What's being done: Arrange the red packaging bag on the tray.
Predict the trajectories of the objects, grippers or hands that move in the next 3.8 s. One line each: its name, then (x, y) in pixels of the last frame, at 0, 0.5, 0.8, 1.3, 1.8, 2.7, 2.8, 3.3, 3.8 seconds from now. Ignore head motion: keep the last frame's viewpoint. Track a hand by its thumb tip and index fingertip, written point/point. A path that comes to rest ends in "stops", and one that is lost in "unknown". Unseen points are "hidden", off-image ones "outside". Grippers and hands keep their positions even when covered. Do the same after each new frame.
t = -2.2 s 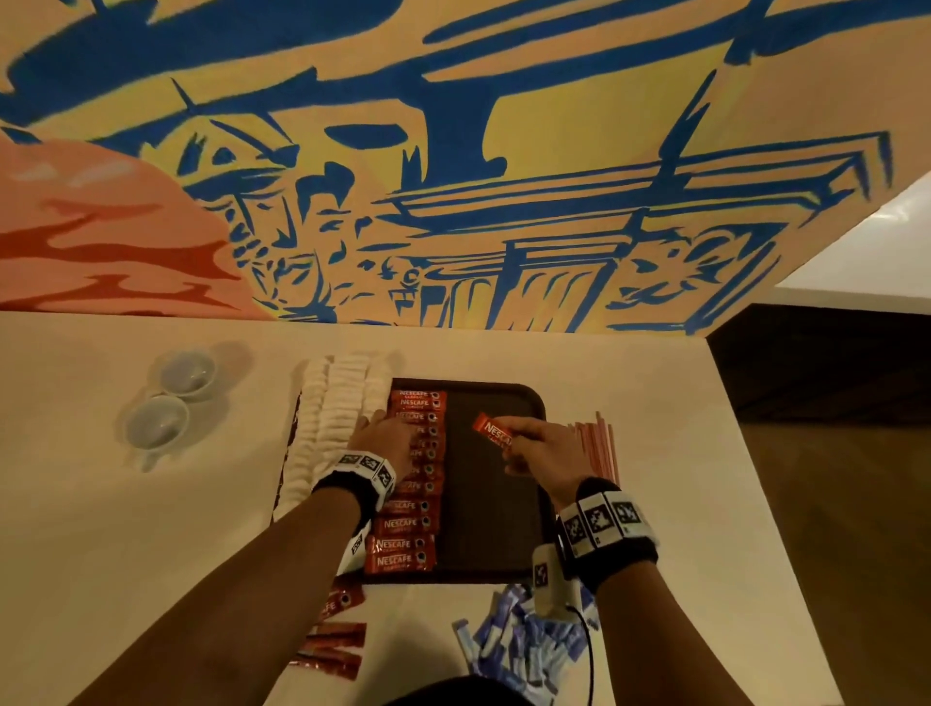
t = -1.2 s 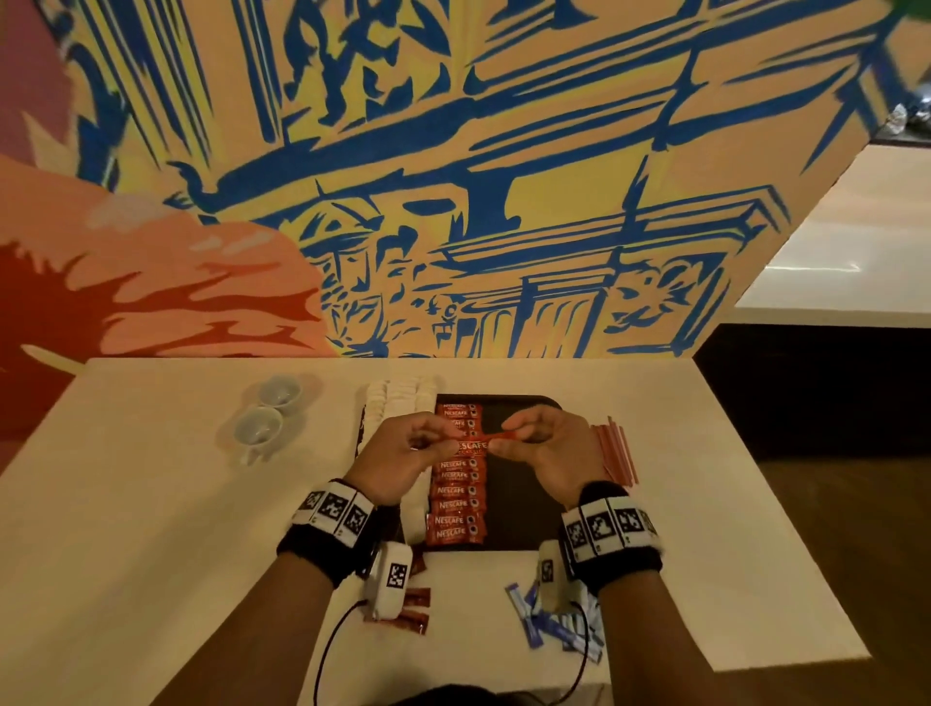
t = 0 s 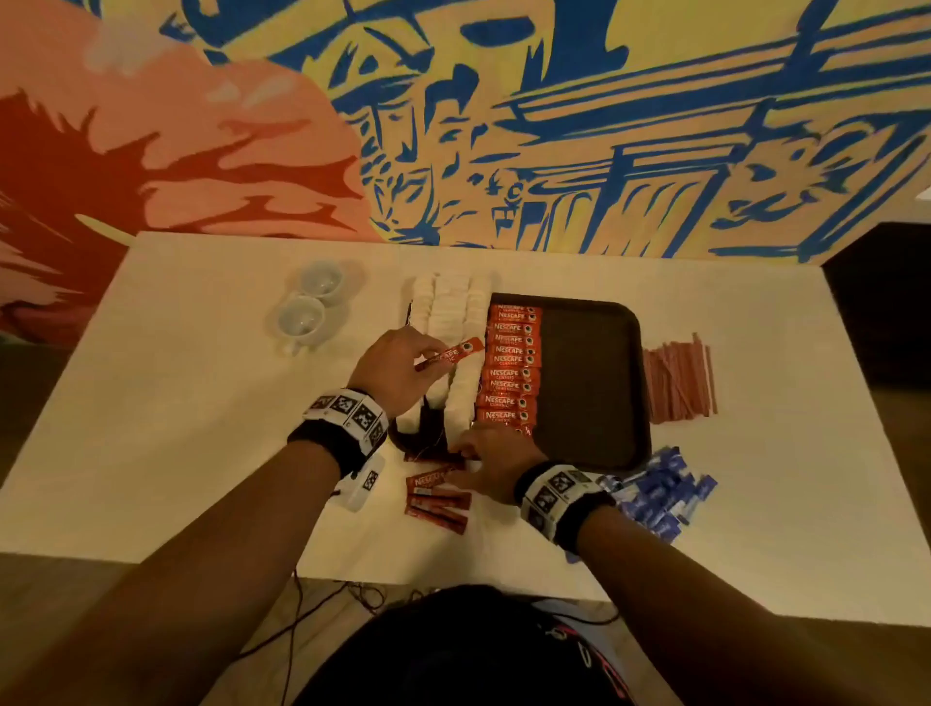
red Nescafe sachet: (449, 355) (516, 354) (521, 339) (516, 340) (516, 340) hidden hidden hidden hidden
bunch of red Nescafe sachets: (438, 498) (426, 493) (422, 490) (419, 496) (431, 510) (470, 462) (480, 442) (557, 305) (616, 247)
red Nescafe sachet: hidden hidden hidden hidden hidden (435, 474) (433, 449) (452, 328) (494, 253)
left hand: (446, 363)/(444, 352) (509, 357)/(504, 346) (510, 335)/(513, 332) (500, 343)/(510, 332) (401, 432)/(406, 426) (419, 480)/(416, 477) (415, 457)/(411, 460) (431, 317)/(430, 300) (448, 227)/(456, 220)
right hand: (444, 475)/(450, 452) (449, 520)/(435, 458) (450, 512)/(436, 469) (447, 509)/(435, 469) (455, 510)/(451, 481) (481, 486)/(475, 451) (484, 464)/(482, 426) (558, 265)/(542, 336) (534, 257)/(540, 269)

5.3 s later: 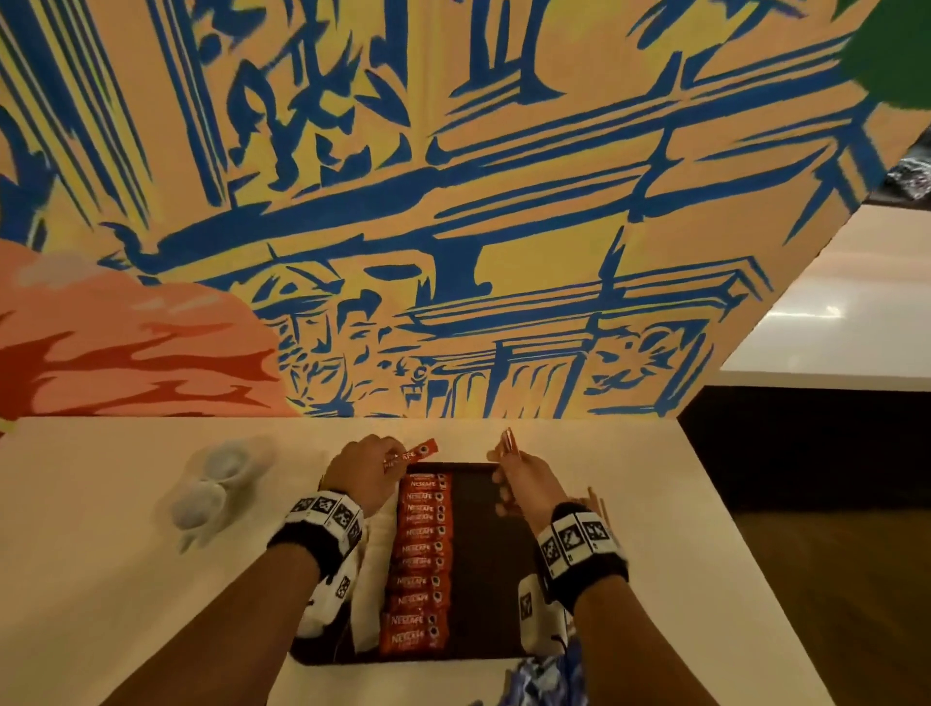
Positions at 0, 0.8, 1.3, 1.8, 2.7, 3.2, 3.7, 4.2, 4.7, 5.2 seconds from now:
bunch of red Nescafe sachets: (508, 444) (503, 466) (492, 455) (465, 465) (465, 495) (473, 508) (502, 488) (493, 489) (486, 474) (454, 479)
red Nescafe sachet: (412, 454) (434, 481) (434, 475) hidden hidden hidden hidden hidden hidden hidden
red Nescafe sachet: hidden hidden hidden (430, 464) (387, 526) (406, 536) (416, 492) (432, 485) (430, 484) hidden
left hand: (404, 460)/(404, 454) (409, 482)/(414, 468) (420, 456)/(428, 441) (423, 453)/(430, 451) (386, 541)/(399, 511) (408, 546)/(412, 516) (412, 497)/(409, 485) (417, 490)/(417, 480) (422, 484)/(420, 459) (403, 476)/(406, 461)
right hand: (499, 449)/(488, 459) (494, 468)/(485, 473) (480, 455)/(475, 460) (441, 468)/(435, 476) (424, 510)/(427, 516) (442, 522)/(440, 529) (491, 496)/(484, 498) (496, 506)/(488, 505) (487, 490)/(478, 492) (445, 500)/(434, 494)

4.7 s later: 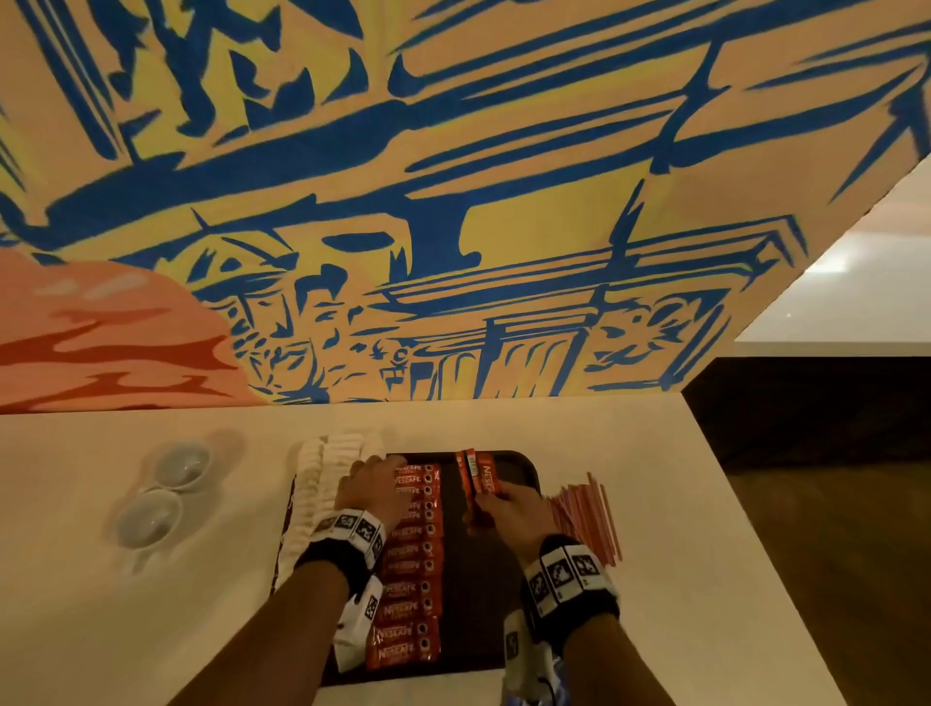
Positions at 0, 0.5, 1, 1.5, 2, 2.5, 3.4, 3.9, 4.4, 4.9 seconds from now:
bunch of red Nescafe sachets: (477, 479) (439, 502) hidden hidden hidden hidden hidden hidden hidden hidden
red Nescafe sachet: hidden (411, 497) (404, 626) (479, 615) (486, 619) (473, 572) (423, 498) (419, 500) hidden hidden
red Nescafe sachet: hidden (451, 495) (488, 579) (539, 576) (549, 581) (537, 552) (506, 518) (494, 523) (457, 573) (431, 681)
left hand: (406, 485)/(404, 455) (377, 507)/(380, 486) (366, 632)/(383, 621) (437, 666)/(440, 625) (434, 635)/(442, 603) (459, 582)/(464, 540) (398, 499)/(408, 491) (397, 491)/(402, 485) (397, 579)/(404, 569) outside/(407, 696)
right hand: (479, 496)/(469, 501) (430, 528)/(417, 519) (453, 612)/(429, 618) (480, 625)/(479, 619) (503, 634)/(500, 626) (497, 580)/(488, 583) (507, 537)/(508, 537) (505, 544)/(498, 534) (480, 594)/(484, 569) (466, 702)/(459, 672)

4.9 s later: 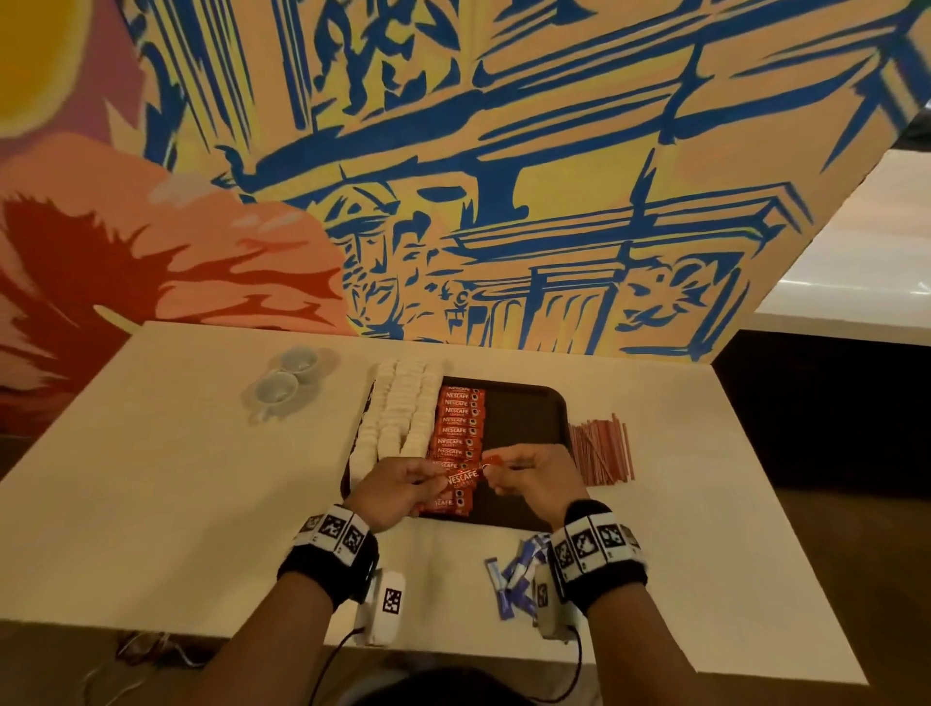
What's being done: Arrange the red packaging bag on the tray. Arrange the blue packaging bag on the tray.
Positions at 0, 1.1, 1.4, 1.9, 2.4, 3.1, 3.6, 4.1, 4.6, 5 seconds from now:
red Nescafe sachet: (464, 473) (436, 471) (446, 480) stops
bunch of blue sachets: (521, 576) (521, 576) (521, 576) (563, 564) (569, 566) (569, 563) (572, 563) (578, 547) (583, 525) (601, 524)
left hand: (443, 482)/(447, 475) (426, 473)/(423, 465) (436, 479)/(437, 471) (496, 548)/(509, 539) (503, 577)/(514, 571) (479, 557)/(481, 544) (535, 590)/(513, 567) (511, 552)/(499, 530) (572, 529)/(556, 546) (545, 514)/(539, 530)
right hand: (486, 470)/(483, 456) (578, 529)/(597, 524) (584, 593)/(623, 585) (572, 563)/(603, 583) (560, 563)/(585, 565) (555, 550)/(577, 572) (560, 555)/(575, 569) (574, 542)/(581, 549) (567, 519)/(571, 529) (601, 516)/(596, 511)

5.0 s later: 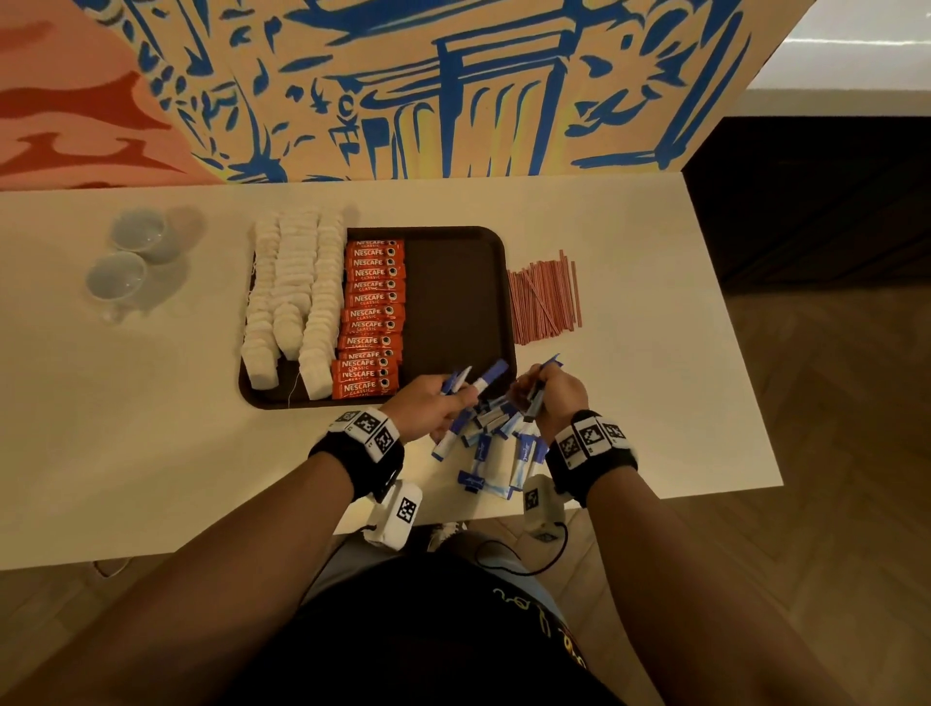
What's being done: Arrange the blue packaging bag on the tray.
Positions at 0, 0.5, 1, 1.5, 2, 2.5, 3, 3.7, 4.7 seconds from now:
bunch of blue sachets: (538, 390) (527, 390) (522, 406) (516, 425) (520, 417) (506, 410) (417, 287) (301, 225) (264, 175)
blue and white sachet: hidden hidden hidden hidden hidden hidden hidden (220, 231) (141, 229)
left hand: (474, 390)/(469, 407) (494, 387)/(492, 411) (504, 411)/(502, 430) (494, 485)/(474, 445) (481, 464)/(473, 445) (469, 440)/(451, 437) (418, 312)/(411, 327) (259, 237)/(255, 269) (112, 134)/(189, 197)
right hand: (539, 379)/(533, 377) (517, 362)/(511, 390) (504, 385)/(502, 410) (510, 443)/(547, 460) (521, 448)/(542, 454) (523, 401)/(526, 395) (434, 232)/(413, 263) (271, 171)/(271, 216) (234, 105)/(237, 155)

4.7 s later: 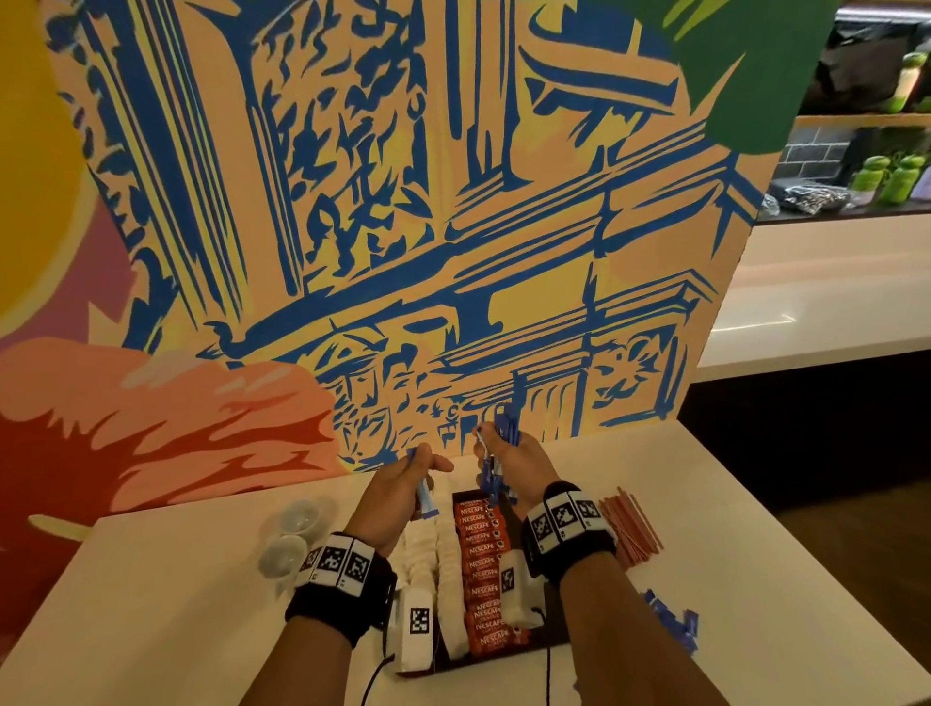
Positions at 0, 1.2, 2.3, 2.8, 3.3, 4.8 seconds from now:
bunch of blue sachets: (499, 451) (621, 444) (627, 476) (632, 536) (623, 562) (612, 563)
blue and white sachet: (423, 492) (585, 440) (595, 489) (555, 581) (563, 625) (564, 627)
blue and white sachet: hidden hidden hidden (600, 572) (590, 595) (561, 613)
left hand: (422, 442)/(449, 470) (565, 451)/(567, 449) (574, 499)/(579, 498) (533, 589)/(542, 593) (537, 621)/(542, 624) (543, 598)/(543, 591)
right hand: (477, 420)/(469, 444) (595, 433)/(593, 439) (600, 467)/(608, 482) (606, 545)/(622, 560) (596, 572)/(619, 590) (599, 556)/(594, 579)

